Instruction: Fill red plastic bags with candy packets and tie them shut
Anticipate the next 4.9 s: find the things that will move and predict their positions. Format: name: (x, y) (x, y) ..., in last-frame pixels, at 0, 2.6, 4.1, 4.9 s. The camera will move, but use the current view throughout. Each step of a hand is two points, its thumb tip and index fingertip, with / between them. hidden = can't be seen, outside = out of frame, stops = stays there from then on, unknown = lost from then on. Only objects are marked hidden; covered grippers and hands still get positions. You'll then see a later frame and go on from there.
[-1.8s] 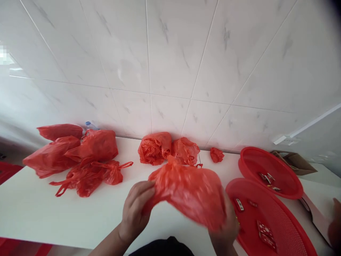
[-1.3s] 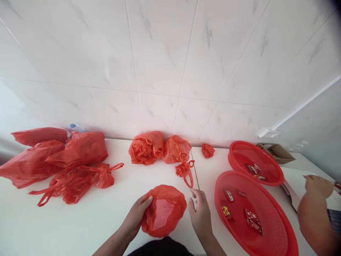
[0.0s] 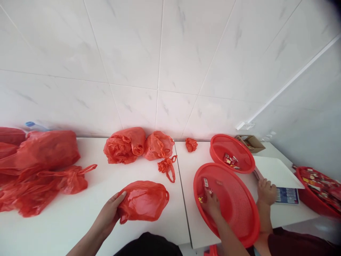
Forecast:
red plastic bag: (143, 201) (146, 204) (140, 195) (137, 215)
red patterned candy packets: (210, 194) (148, 200) (126, 199) hidden
red and yellow candy packet: (201, 200) (138, 203) (132, 195) hidden
left hand: (129, 192)/(129, 199) (128, 212)/(122, 201) (109, 200)/(116, 180) (111, 213)/(128, 208)

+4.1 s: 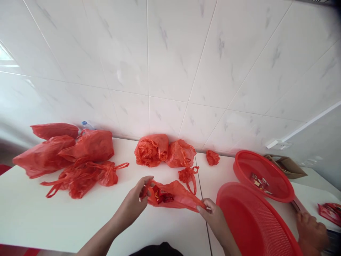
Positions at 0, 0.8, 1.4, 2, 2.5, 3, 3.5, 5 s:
red plastic bag: (172, 197) (172, 215) (163, 224) (163, 220) (165, 222) (165, 219) (150, 228) (95, 199)
red plastic bag: (188, 176) (188, 176) (188, 176) (188, 176) (188, 176) (188, 176) (188, 176) (177, 191)
left hand: (148, 195)/(153, 178) (152, 207)/(165, 206) (160, 214)/(168, 205) (159, 201)/(159, 203) (157, 209)/(159, 209) (146, 226)/(149, 214) (142, 222)/(148, 223) unknown
right hand: (199, 204)/(205, 212) (191, 199)/(186, 206) (167, 196)/(167, 205) (168, 202)/(161, 205) (170, 203)/(164, 198) (184, 208)/(183, 205) (171, 219)/(170, 225) (181, 205)/(181, 198)

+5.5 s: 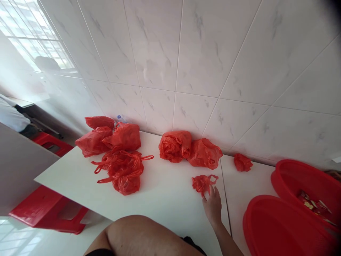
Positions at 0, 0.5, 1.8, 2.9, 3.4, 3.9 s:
red plastic bag: (203, 184) (199, 183) (181, 224) (196, 211) (197, 214) (199, 213)
right hand: (206, 196)/(209, 185) (200, 192)/(204, 190) (193, 225)/(188, 229) unknown

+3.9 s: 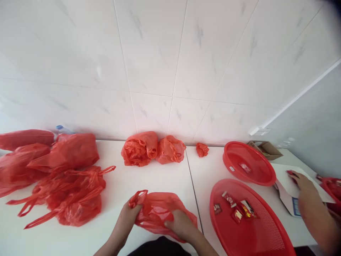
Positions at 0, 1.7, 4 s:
red plastic bag: (163, 212) (164, 203) (153, 193)
handful of assorted candy packets: (239, 208) (242, 207) (148, 192)
left hand: (146, 202)/(147, 198) (152, 194)/(151, 191) (140, 190)/(140, 187)
right hand: (166, 224)/(163, 219) (234, 204)/(235, 202) (180, 179)/(180, 175)

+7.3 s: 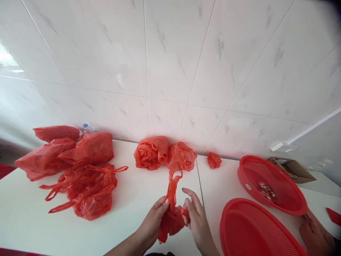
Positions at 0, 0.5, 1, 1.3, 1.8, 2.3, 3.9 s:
red plastic bag: (172, 217) (174, 217) (171, 229) (170, 225) (171, 227) (171, 227) (139, 214)
left hand: (170, 199)/(174, 207) (175, 220)/(176, 204) (170, 205)/(168, 213) (171, 206)/(168, 211) (171, 220)/(167, 220) (168, 221)/(163, 224) (124, 216)/(137, 203)
right hand: (188, 198)/(183, 194) (177, 197)/(175, 209) (179, 207)/(165, 217) (175, 215)/(172, 200) (175, 214)/(169, 205) (175, 216)/(169, 208) (168, 231)/(167, 228)

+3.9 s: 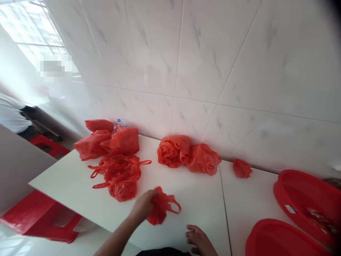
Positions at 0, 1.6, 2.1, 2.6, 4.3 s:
red plastic bag: (160, 206) (128, 168) stops
red plastic bag: (242, 169) hidden hidden (228, 199) (189, 204)

